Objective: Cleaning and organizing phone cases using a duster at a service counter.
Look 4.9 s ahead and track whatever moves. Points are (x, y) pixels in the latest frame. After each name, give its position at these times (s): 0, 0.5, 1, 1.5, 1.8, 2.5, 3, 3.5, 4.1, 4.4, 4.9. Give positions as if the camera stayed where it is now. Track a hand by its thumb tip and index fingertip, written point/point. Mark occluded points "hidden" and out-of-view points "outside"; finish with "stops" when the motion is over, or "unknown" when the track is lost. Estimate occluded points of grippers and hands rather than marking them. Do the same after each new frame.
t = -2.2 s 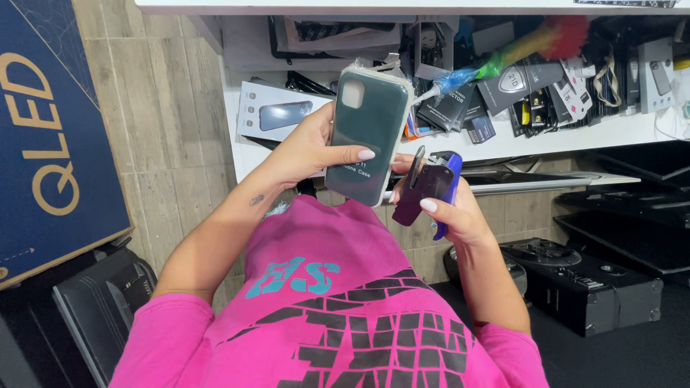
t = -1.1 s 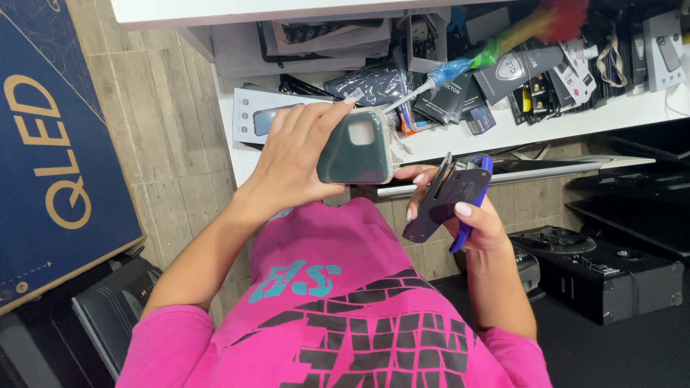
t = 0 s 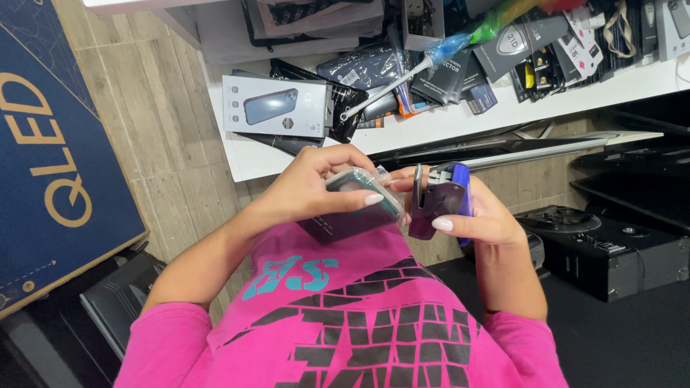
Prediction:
blue and grey plier stapler: (442, 200) (450, 197) (463, 200) (446, 211) (457, 211) (451, 223) (457, 216) (437, 216) (436, 227) (437, 226) (446, 233)
left hand: (373, 198)/(376, 176) (378, 181)/(396, 155) (381, 190)/(398, 168) (380, 195)/(391, 175) (382, 197)/(393, 167) (383, 194)/(393, 173) (387, 197)/(396, 173) (387, 196)/(396, 173) (389, 192)/(400, 175) (402, 200)/(407, 190) (404, 207)/(418, 196)
right hand: (438, 224)/(397, 183) (449, 220)/(410, 178) (478, 223)/(425, 187) (457, 242)/(406, 199) (466, 247)/(416, 195) (471, 260)/(409, 217) (477, 240)/(417, 215) (448, 229)/(419, 202) (425, 249)/(435, 198) (428, 252)/(444, 202) (446, 255)/(446, 211)

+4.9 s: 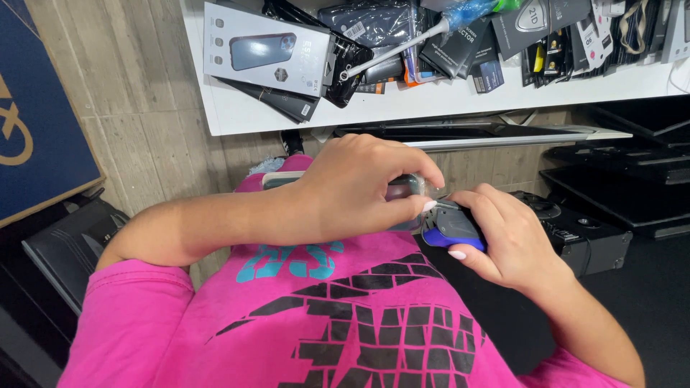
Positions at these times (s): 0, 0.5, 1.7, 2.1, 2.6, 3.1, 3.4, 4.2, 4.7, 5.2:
dark green phone case in clear packaging: (350, 189) (301, 186) (306, 155) (301, 132) (287, 115) (346, 141) (326, 129) (278, 108) (292, 66) (357, 197)
blue and grey plier stapler: (453, 226) (450, 232) (441, 220) (437, 201) (439, 186) (469, 150) outside outside outside outside
left hand: (421, 199)/(437, 187) (421, 207)/(434, 197) (428, 203)/(434, 192) (425, 187)/(433, 177) (421, 167)/(431, 156) (396, 116)/(408, 58) (350, 98)/(337, 42) (264, 56)/(260, 40) outside (322, 169)/(328, 164)
right hand: (452, 251)/(454, 202) (447, 257)/(449, 203) (437, 244)/(446, 201) (433, 226)/(446, 185) (435, 213)/(438, 159) (473, 147)/(453, 127) outside outside (327, 58)/(295, 18) (379, 191)/(358, 164)

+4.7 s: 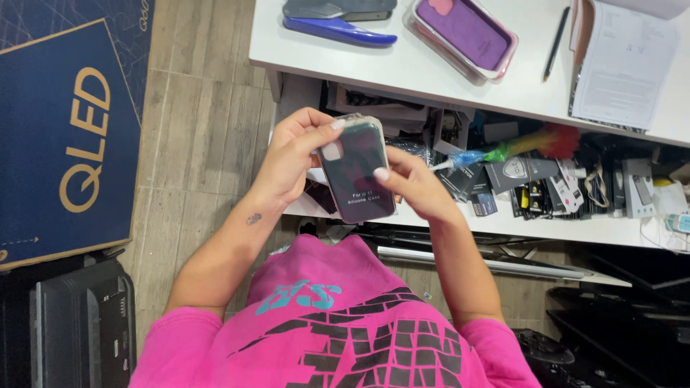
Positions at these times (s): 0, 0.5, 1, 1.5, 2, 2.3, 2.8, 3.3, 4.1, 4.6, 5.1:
dark green phone case in clear packaging: (357, 170) (380, 247) (300, 297) (87, 285) (25, 172) outside outside outside outside outside outside
left hand: (341, 128)/(338, 128) (372, 229)/(374, 229) (249, 320)/(244, 312) outside outside outside outside outside outside outside outside
right hand: (381, 169)/(362, 147) (399, 266)/(386, 243) (307, 315)/(291, 306) (68, 300)/(70, 292) outside outside outside outside outside outside (135, 11)/(138, 25)

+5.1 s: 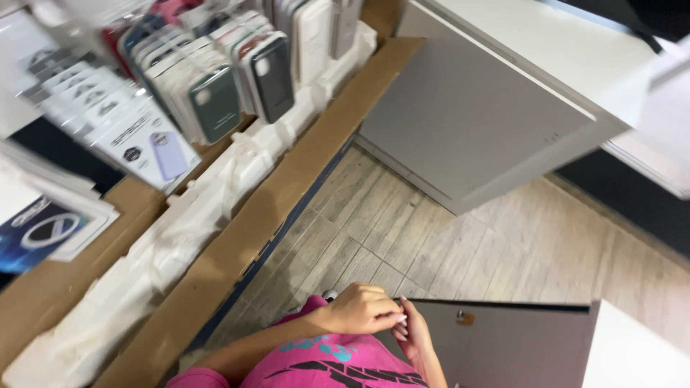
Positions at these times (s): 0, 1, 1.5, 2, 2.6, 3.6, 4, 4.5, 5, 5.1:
left hand: (399, 309)/(388, 310) outside outside outside outside outside outside outside outside outside
right hand: (401, 297)/(401, 312) outside outside outside outside outside outside outside outside outside

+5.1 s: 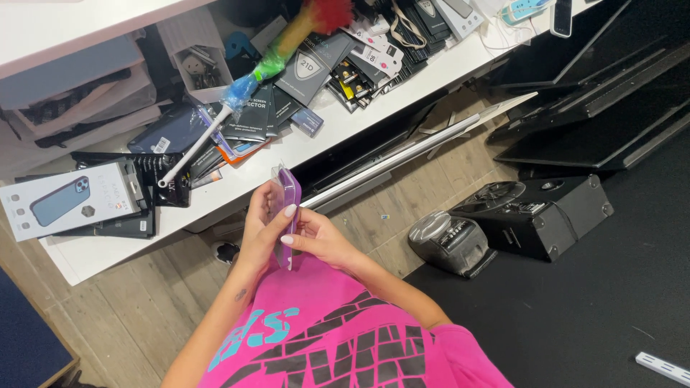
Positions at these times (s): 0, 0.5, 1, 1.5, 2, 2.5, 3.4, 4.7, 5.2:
purple silicone phone case: (288, 213) (290, 203) (242, 118) outside (34, 1) (34, 1) (34, 1) hidden hidden
clear plastic case packaging: (281, 217) (267, 221) (206, 248) (122, 301) (54, 296) (22, 285) (134, 259) (206, 252) (209, 252)
rainbow feather duster: (254, 79) (254, 79) (254, 79) (254, 79) (254, 79) (257, 79) (437, 132) (358, 206) (361, 205)
left hand: (290, 207)/(276, 180) (257, 204)/(253, 183) (163, 240)/(205, 208) (57, 296)/(138, 248) outside/(88, 245) outside/(61, 237) (76, 245)/(159, 215) (174, 217)/(220, 186) (174, 222)/(227, 196)
right hand: (280, 239)/(280, 225) (286, 214)/(299, 218) (256, 120)/(263, 116) outside outside (172, 129)/(189, 151) (362, 191)/(375, 182) (416, 272)/(385, 256) (427, 270)/(388, 250)

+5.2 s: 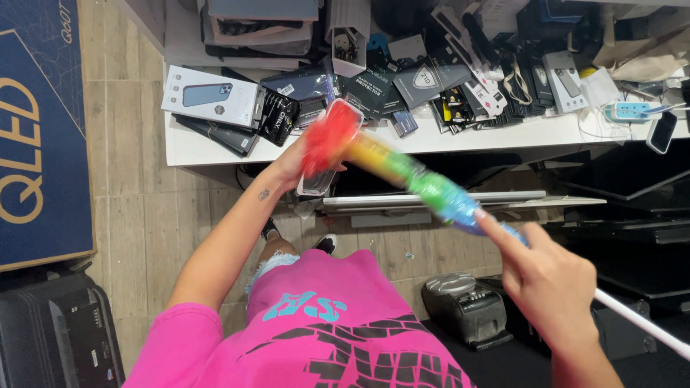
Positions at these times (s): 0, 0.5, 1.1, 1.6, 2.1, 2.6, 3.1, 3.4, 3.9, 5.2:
clear plastic case packaging: (326, 156) (325, 155) (326, 155) (338, 142) (330, 148) (325, 149) (341, 139) (348, 133) (339, 131) (312, 169)
rainbow feather duster: (440, 194) (447, 187) (449, 183) (437, 218) (473, 173) (458, 190) (434, 222) (443, 208) (440, 211) (441, 215)
left hand: (323, 113)/(354, 123) (327, 112)/(349, 114) (330, 114)/(354, 127) (341, 116)/(360, 105) (325, 102)/(362, 115) (330, 107)/(359, 109) (346, 117)/(362, 110) (354, 129)/(364, 103) (341, 123)/(353, 101) (310, 144)/(314, 145)
right hand: (509, 246)/(484, 212) (515, 239)/(489, 208) (516, 238)/(488, 207) (526, 248)/(492, 215) (543, 247)/(510, 210) (522, 257)/(494, 223) (524, 263)/(487, 230) (518, 253)/(487, 222) (521, 250)/(493, 219) (516, 244)/(490, 217)

